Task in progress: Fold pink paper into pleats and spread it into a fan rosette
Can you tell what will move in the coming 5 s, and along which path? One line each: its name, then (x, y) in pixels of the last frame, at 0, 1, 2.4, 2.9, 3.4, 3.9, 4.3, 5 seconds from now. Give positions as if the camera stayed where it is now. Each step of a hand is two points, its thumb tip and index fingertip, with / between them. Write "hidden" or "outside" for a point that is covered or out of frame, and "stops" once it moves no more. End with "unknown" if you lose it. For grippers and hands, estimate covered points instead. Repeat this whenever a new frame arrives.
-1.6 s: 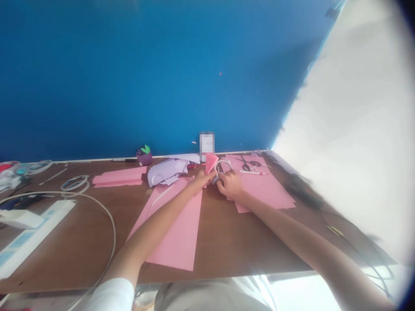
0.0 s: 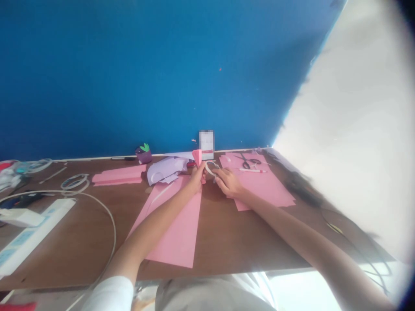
pleated pink paper: (198, 162) (198, 162) (216, 168) (215, 159) stops
white tape roll: (213, 170) (223, 156) (230, 163) (228, 174) stops
left hand: (206, 161)/(206, 168) (202, 158)/(206, 159) (207, 154)/(205, 155) (212, 154)/(217, 153) (209, 153)/(214, 156) unknown
right hand: (217, 178)/(212, 173) (228, 150)/(227, 148) (228, 156)/(228, 157) (221, 161)/(223, 164) stops

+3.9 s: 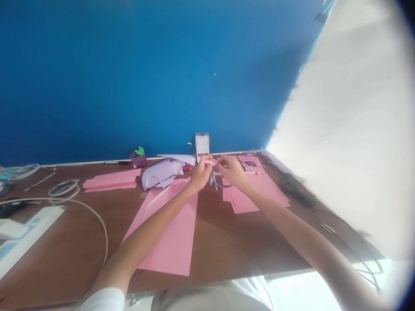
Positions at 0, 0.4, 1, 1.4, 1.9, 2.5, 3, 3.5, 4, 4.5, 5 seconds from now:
pleated pink paper: (210, 164) (211, 163) (211, 164) (210, 164) (206, 165) (209, 165) (209, 170) (208, 170) (215, 176) (209, 191) (207, 194)
white tape roll: (222, 177) (222, 177) (221, 178) (220, 178) (221, 174) (223, 174) (224, 174) (223, 174) (227, 169) (232, 167) (232, 167)
right hand: (219, 165)/(219, 167) (217, 165)/(217, 167) (217, 165)/(217, 167) (215, 167)/(215, 168) (217, 169)/(215, 166) (219, 167)/(216, 165) (219, 167)/(217, 164) (218, 165)/(216, 164) (222, 160)/(220, 160) (227, 155)/(226, 156) (230, 154)/(227, 155)

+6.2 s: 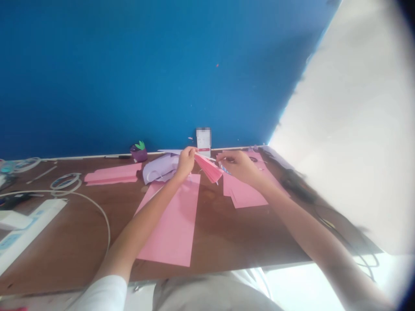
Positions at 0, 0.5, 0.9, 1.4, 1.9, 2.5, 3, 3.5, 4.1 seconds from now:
pleated pink paper: (208, 168) (207, 166) (206, 163) (204, 157) (204, 156) (202, 157) (203, 158) (204, 155) (204, 153)
white tape roll: (228, 168) (229, 169) (229, 169) (230, 169) (230, 169) (230, 168) hidden hidden (226, 150)
left hand: (193, 149)/(199, 151) (191, 148)/(196, 149) (189, 145)/(195, 146) (187, 141)/(193, 142) (185, 140)/(191, 140) (183, 143)/(189, 143) (185, 149)/(187, 146) (185, 147)/(186, 143) (188, 143)/(194, 144)
right hand: (224, 162)/(217, 166) (225, 163)/(217, 168) (225, 163)/(216, 167) (227, 163)/(217, 166) (227, 163)/(216, 163) (225, 169)/(213, 165) (223, 165)/(211, 159) (217, 164)/(211, 154) (223, 156)/(216, 154)

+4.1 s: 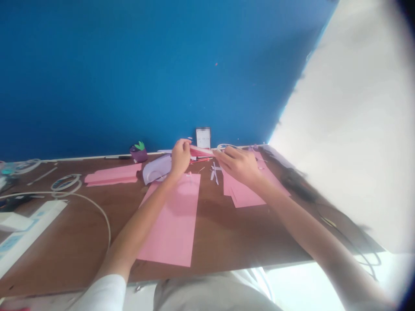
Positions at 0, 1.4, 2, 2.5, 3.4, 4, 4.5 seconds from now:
pleated pink paper: (203, 153) (210, 160) (211, 165) (212, 164) (190, 165) (194, 166) (202, 167)
white tape roll: (225, 149) hidden hidden hidden (228, 173) (219, 178) (219, 179)
left hand: (188, 143)/(193, 144) (212, 162)/(212, 164) (213, 165)/(210, 173) (216, 164)/(211, 171) (204, 146)/(208, 153) stops
right hand: (222, 156)/(216, 154) (222, 162)/(221, 165) (220, 167)/(223, 171) (225, 166)/(225, 170) (226, 166)/(213, 164) (215, 175)/(211, 173) (212, 172)/(212, 175)

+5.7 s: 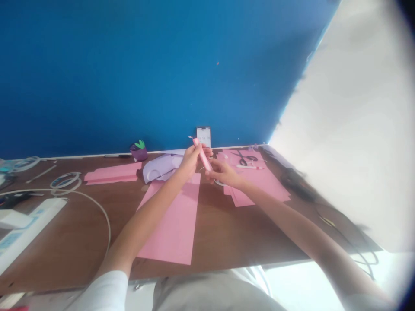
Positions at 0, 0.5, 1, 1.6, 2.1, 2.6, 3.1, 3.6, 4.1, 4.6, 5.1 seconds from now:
pleated pink paper: (204, 158) (195, 164) (206, 172) (203, 175) (203, 175) (203, 176) stops
left hand: (202, 142)/(206, 146) (199, 140)/(200, 150) (220, 153)/(217, 164) (217, 155)/(218, 166) (217, 156)/(216, 167) (217, 157)/(217, 167) (215, 158)/(217, 167) (215, 158)/(216, 167) (215, 158)/(216, 168) (214, 160)/(215, 169) (214, 162)/(215, 171)
right hand: (206, 171)/(206, 168) (212, 160)/(209, 168) (225, 154)/(224, 147) (221, 158)/(215, 154) (221, 158)/(213, 157) (220, 160)/(211, 157) (220, 160)/(211, 158) (220, 160)/(211, 157) (220, 161)/(210, 156) stops

